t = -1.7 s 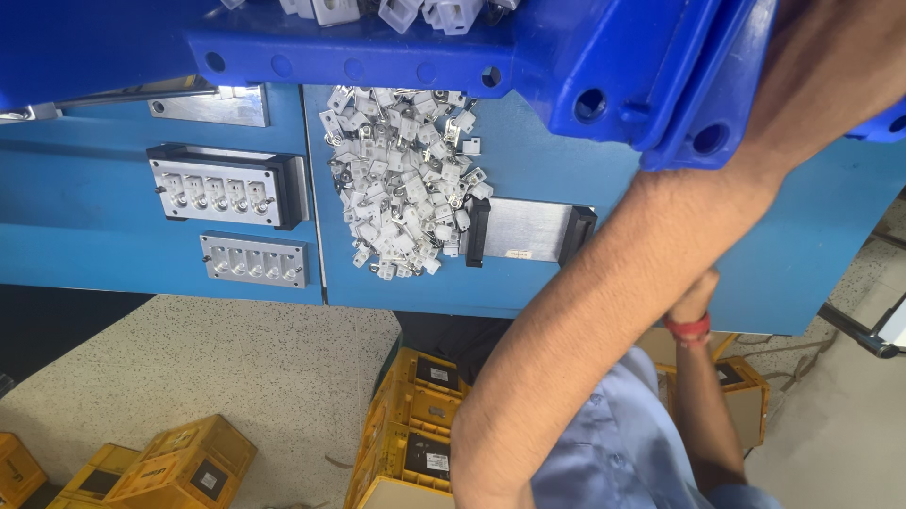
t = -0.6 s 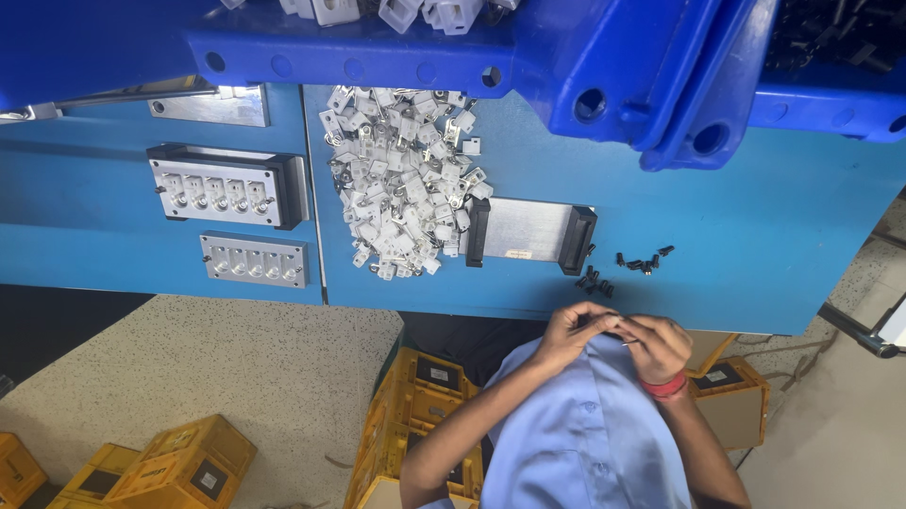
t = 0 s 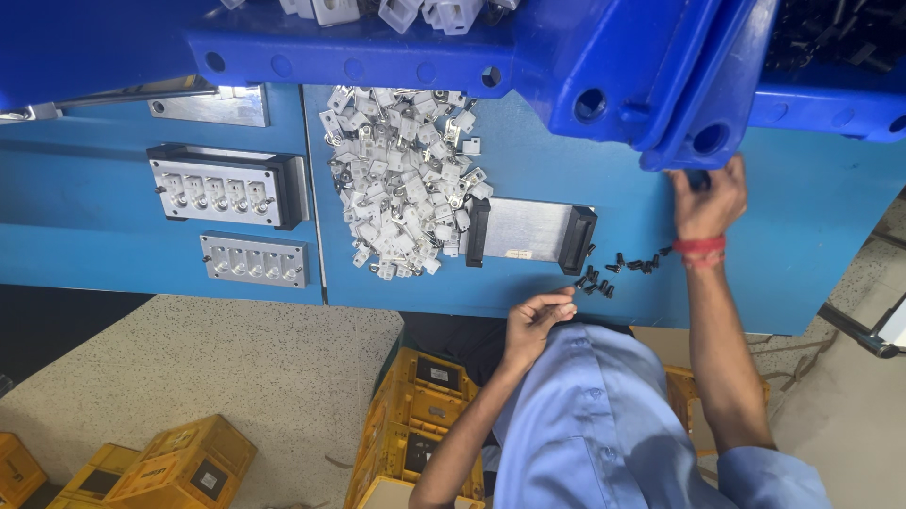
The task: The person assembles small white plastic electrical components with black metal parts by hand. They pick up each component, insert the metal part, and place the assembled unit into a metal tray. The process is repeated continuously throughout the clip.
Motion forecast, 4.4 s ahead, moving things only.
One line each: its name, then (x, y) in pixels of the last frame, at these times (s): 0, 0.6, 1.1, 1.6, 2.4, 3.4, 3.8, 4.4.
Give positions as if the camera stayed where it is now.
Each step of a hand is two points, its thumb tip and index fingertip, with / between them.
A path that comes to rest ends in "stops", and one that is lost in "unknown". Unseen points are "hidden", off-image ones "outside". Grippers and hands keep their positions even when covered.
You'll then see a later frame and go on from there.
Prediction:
five-slot metal tray: (255, 260) (255, 260) (255, 260) (255, 260) (255, 260) (255, 260) (255, 260) (434, 317)
left hand: (566, 306)/(569, 293) (580, 334)/(581, 314) (599, 330)/(592, 296) unknown
right hand: (670, 161)/(691, 153) (599, 336)/(599, 321) (595, 342)/(594, 319) (675, 187)/(689, 172) (657, 307)/(661, 297) (538, 371)/(536, 360) (563, 337)/(566, 325) (597, 334)/(602, 321)

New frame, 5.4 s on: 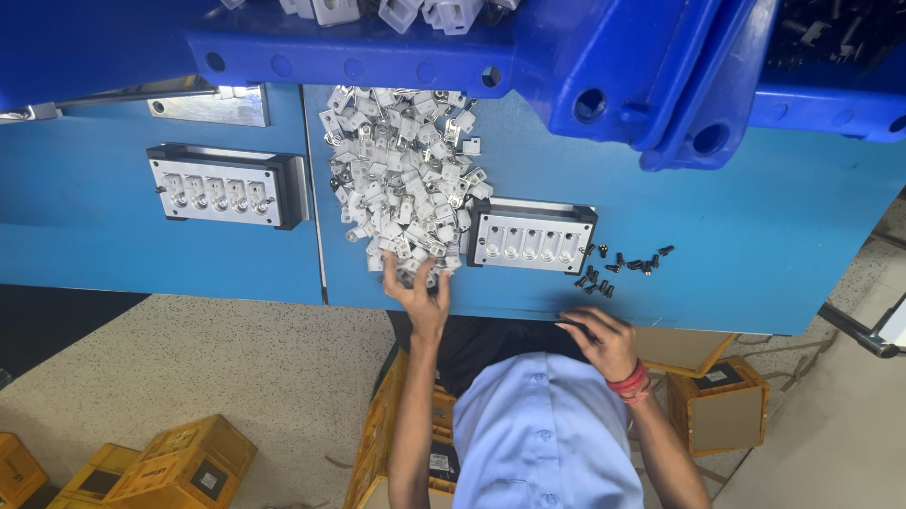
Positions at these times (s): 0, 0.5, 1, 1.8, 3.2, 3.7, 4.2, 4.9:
black tweezers: (575, 327) (551, 324) (555, 336) (564, 386) hidden (587, 260) (607, 271) hidden
small white plastic component: hidden hidden (524, 324) (521, 335) (523, 329) (575, 238) (572, 245) (572, 245)
small white plastic component: hidden hidden hidden hidden hidden hidden (435, 290) (511, 333)
left hand: (449, 271)/(433, 261) (458, 264)/(458, 253) (527, 337)/(526, 320) (525, 342)/(531, 320) (520, 372)/(507, 312) (437, 300)/(414, 293) (449, 284)/(435, 287) (517, 336)/(515, 319)
right hand: (563, 326)/(567, 315) (536, 326)/(539, 316) (530, 343)/(541, 331) (554, 394)/(547, 379) (529, 344)/(532, 327) (560, 254)/(579, 238) (590, 270)/(604, 248) (554, 345)/(553, 331)

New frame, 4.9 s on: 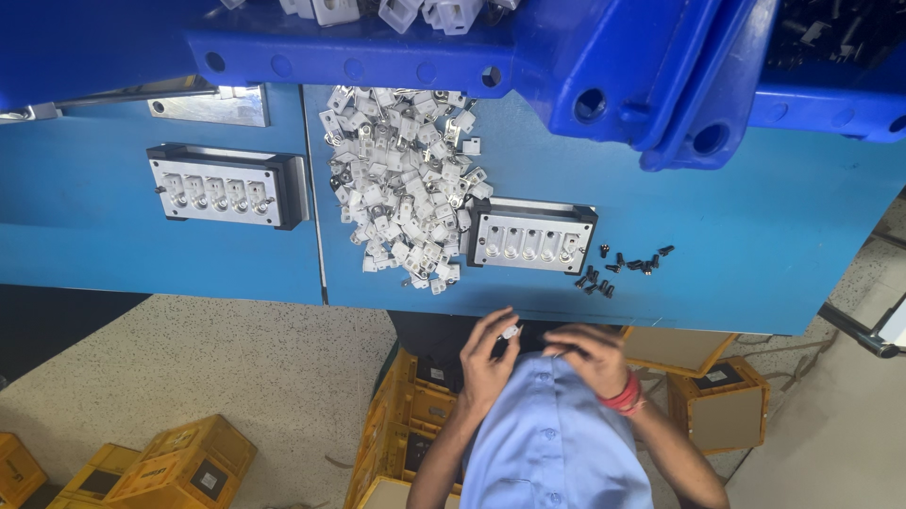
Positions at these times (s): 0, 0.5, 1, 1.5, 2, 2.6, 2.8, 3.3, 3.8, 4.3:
small white plastic component: (510, 332) (513, 335) (507, 331) (553, 244) stops
small white plastic component: (437, 286) (437, 286) (437, 286) (437, 286) (493, 322) (520, 341) (505, 329) (506, 333) (533, 314) (533, 241)
left hand: (516, 335)/(514, 318) (517, 339)/(520, 317) (519, 350)/(517, 319) (459, 288)/(426, 289) (496, 325)/(488, 313) (521, 343)/(520, 323) (511, 334)/(507, 314) (508, 342)/(511, 318) (506, 340)/(499, 305) (469, 293)/(460, 284)
right hand: (552, 345)/(551, 330) (560, 360)/(545, 348) (541, 376)/(535, 370) (544, 263)/(558, 238) (597, 258)/(606, 245) (527, 355)/(532, 342) (531, 348)/(523, 329) (539, 388)/(533, 375) (526, 329)/(534, 302) (589, 271)/(597, 254)

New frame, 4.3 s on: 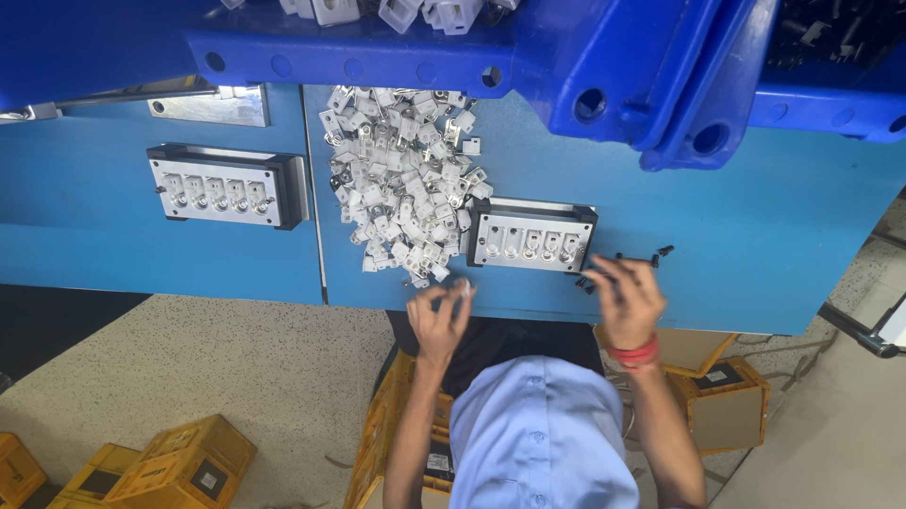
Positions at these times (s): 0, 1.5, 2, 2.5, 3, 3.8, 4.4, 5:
black tweezers: hidden hidden hidden (546, 374) (573, 342) (612, 297) (580, 330) (545, 366)
small white plastic component: (464, 288) (523, 339) (520, 351) (516, 342) (512, 239) stops
small white plastic component: hidden (442, 273) (442, 273) (442, 273) (442, 273) (441, 273) (522, 335) (512, 333)
left hand: (469, 293)/(459, 284) (524, 342)/(528, 323) (525, 360)/(528, 337) (522, 352)/(525, 329) (517, 260)/(517, 234) (442, 283)/(446, 266) (525, 344)/(525, 323) (517, 339)/(521, 312)
right hand: (588, 271)/(597, 255) (595, 313)/(608, 307) (538, 358)/(541, 342) (544, 395)/(543, 385) (601, 379)/(607, 372) (599, 291)/(605, 278) (538, 359)/(543, 338) (561, 389)/(553, 378)

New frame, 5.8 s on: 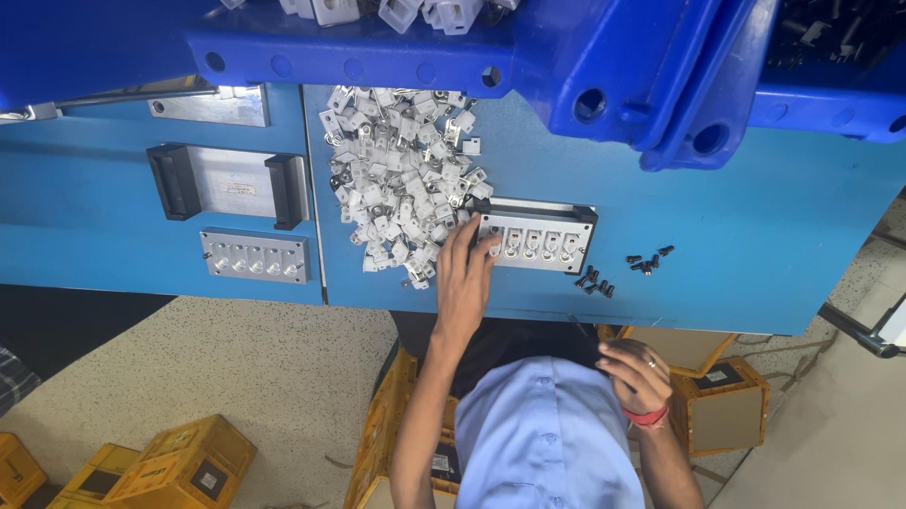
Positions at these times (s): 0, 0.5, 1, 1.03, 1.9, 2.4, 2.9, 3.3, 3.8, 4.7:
five-slot metal tray: (531, 242) (531, 242) (531, 242) (531, 242) (238, 220) (216, 192) stops
five-slot metal tray: (255, 257) (255, 257) (255, 257) (255, 257) (255, 257) (255, 257) (298, 280) (537, 258) (532, 242) (532, 242)
black tweezers: (593, 341) (633, 346) (662, 331) (666, 331) (687, 309) (684, 306) (679, 316) (677, 317) (621, 306) (555, 332)
small white plastic component: (571, 245) (571, 245) (571, 245) (571, 245) (282, 223) (257, 193) stops
small white plastic component: (551, 243) (551, 243) (551, 243) (551, 243) (260, 219) (237, 191) stops
small white plastic component: (532, 242) (532, 242) (532, 242) (532, 242) (237, 216) (216, 189) stops
small white plastic component: (514, 240) (514, 240) (514, 240) (514, 240) (216, 213) (195, 188) stops
small white plastic component: (495, 240) (495, 239) (495, 239) (495, 239) (193, 209) (175, 185) stops
left hand: (496, 261)/(496, 240) (493, 252)/(491, 226) (501, 287)/(496, 269) (506, 290)/(504, 272) (241, 236)/(236, 216) (248, 262)/(224, 227) (331, 307)/(309, 259) (532, 296)/(564, 227) (463, 290)/(432, 270) (514, 317)/(506, 294)
right hand: (603, 362)/(604, 361) (635, 345)/(640, 345) (666, 335)/(670, 329) (671, 335)/(673, 327) (702, 296)/(690, 287) (701, 289)/(689, 279) (694, 300)/(681, 290) (690, 304)/(679, 293) (602, 304)/(621, 286) (548, 332)/(541, 321)

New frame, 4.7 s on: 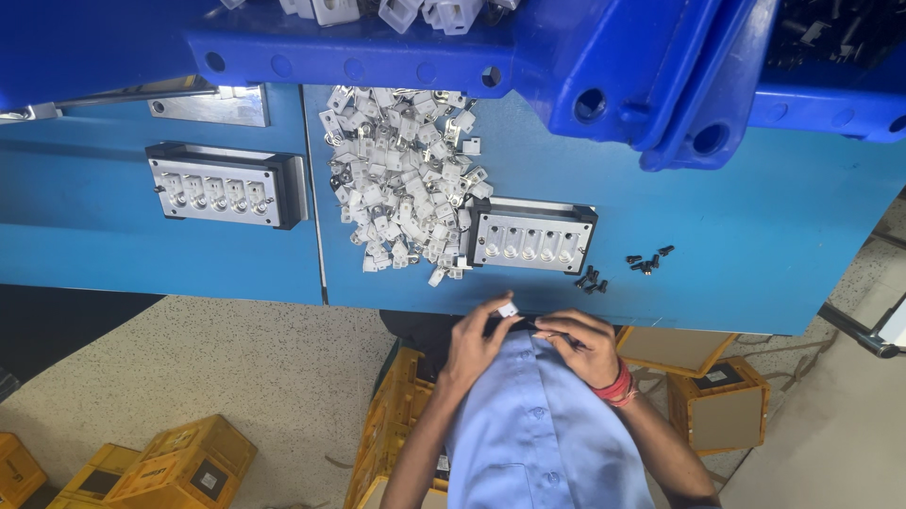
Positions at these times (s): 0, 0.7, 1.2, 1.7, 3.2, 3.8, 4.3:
black tweezers: (555, 332) (554, 365) (545, 360) (542, 349) (590, 310) (539, 330) (533, 352)
small white plastic component: (507, 310) (517, 323) (519, 327) (516, 323) (495, 237) stops
left hand: (514, 317)/(507, 294) (519, 329)/(530, 306) (515, 334)/(529, 313) (507, 328)/(527, 307) (467, 285)/(458, 282) (506, 330)/(503, 317) (505, 328)/(513, 306)
right hand: (548, 332)/(542, 321) (565, 399)/(564, 386) (545, 383)/(541, 371) (550, 378)/(545, 365) (565, 303)/(572, 292) (513, 340)/(519, 325) (547, 383)/(539, 370)

